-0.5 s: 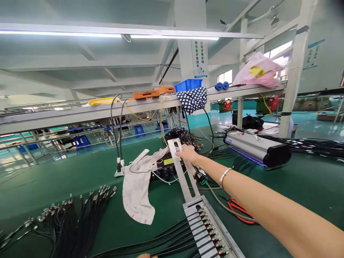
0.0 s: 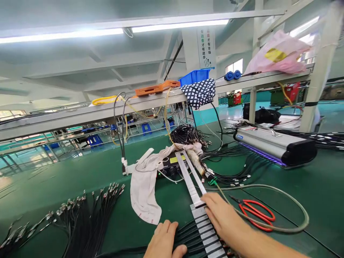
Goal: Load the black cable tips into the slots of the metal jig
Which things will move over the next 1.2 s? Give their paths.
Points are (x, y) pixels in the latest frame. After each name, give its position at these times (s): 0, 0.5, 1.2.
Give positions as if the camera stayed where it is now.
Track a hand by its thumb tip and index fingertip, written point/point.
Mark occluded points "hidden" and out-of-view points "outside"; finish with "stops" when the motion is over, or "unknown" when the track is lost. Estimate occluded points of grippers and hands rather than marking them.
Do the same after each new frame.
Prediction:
bunch of black cables with metal tips: (184, 240) (194, 227) (191, 235)
left hand: (181, 249)/(178, 226) (194, 224)/(175, 237) (187, 233)/(182, 246)
right hand: (208, 205)/(198, 201) (222, 218)/(207, 204) (219, 217)/(207, 198)

